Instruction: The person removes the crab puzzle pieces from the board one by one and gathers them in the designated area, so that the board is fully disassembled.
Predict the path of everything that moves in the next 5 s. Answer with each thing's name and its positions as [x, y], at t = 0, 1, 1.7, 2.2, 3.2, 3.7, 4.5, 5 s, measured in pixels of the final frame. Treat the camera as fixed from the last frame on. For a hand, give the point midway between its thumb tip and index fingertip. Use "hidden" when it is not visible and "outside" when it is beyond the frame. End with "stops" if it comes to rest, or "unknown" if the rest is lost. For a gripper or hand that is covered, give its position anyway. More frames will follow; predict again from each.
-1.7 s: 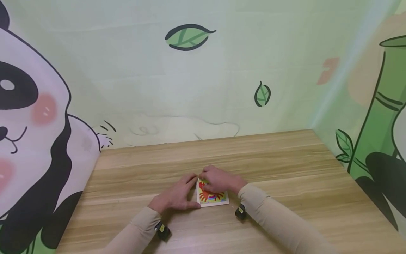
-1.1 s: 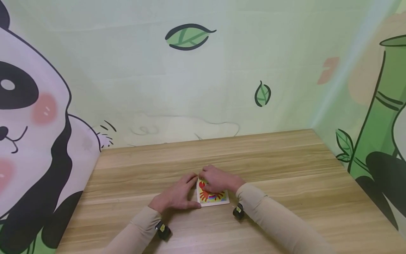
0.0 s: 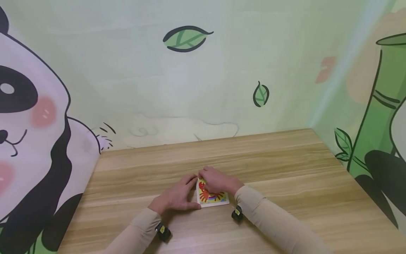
puzzle piece with red crab claw: [202, 185] [203, 184] [203, 184] [203, 183] [206, 179] [209, 177] [215, 175] [221, 174]
right hand: [200, 178] [200, 179] [201, 177] [199, 180] [201, 175] [204, 173] [209, 172] [214, 171]

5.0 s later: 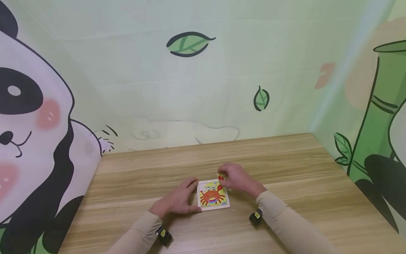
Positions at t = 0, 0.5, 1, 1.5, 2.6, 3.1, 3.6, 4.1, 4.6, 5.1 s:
puzzle piece with red crab claw: [221, 177] [226, 176] [232, 176] [236, 177] [239, 177] [238, 177] [240, 181] stops
right hand: [215, 174] [219, 174] [225, 174] [229, 175] [232, 174] stops

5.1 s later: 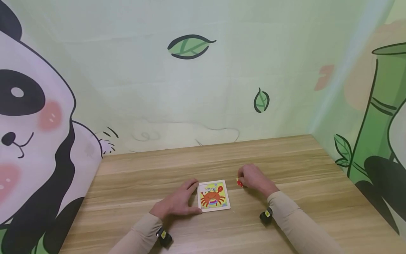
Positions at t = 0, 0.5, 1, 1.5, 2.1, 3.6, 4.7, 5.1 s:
right hand: [235, 176] [235, 176] [234, 174] [229, 174] [222, 176] [207, 182] stops

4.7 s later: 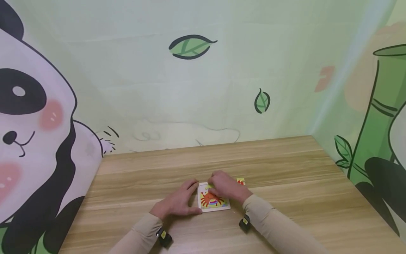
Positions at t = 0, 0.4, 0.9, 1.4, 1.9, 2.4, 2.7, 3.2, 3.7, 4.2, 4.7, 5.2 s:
puzzle piece with crab eyes: [210, 187] [210, 187] [209, 187] [209, 187] [210, 186] [211, 186] [212, 185] [212, 185] [213, 185] [213, 184] [214, 183] [216, 180]
right hand: [207, 184] [207, 183] [203, 185] [205, 184] [205, 183] [205, 183] [205, 182] [207, 180] [207, 180] [207, 179] [209, 177] [212, 175]

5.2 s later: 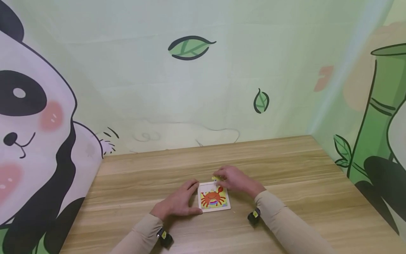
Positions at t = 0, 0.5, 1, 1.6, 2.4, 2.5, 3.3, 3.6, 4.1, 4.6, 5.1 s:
puzzle piece with crab eyes: [216, 180] [221, 177] [226, 175] [234, 175] [243, 175] [244, 175] [253, 178] [255, 179] stops
right hand: [212, 175] [216, 173] [221, 171] [229, 171] [237, 172] [238, 172] [246, 174] [247, 175] stops

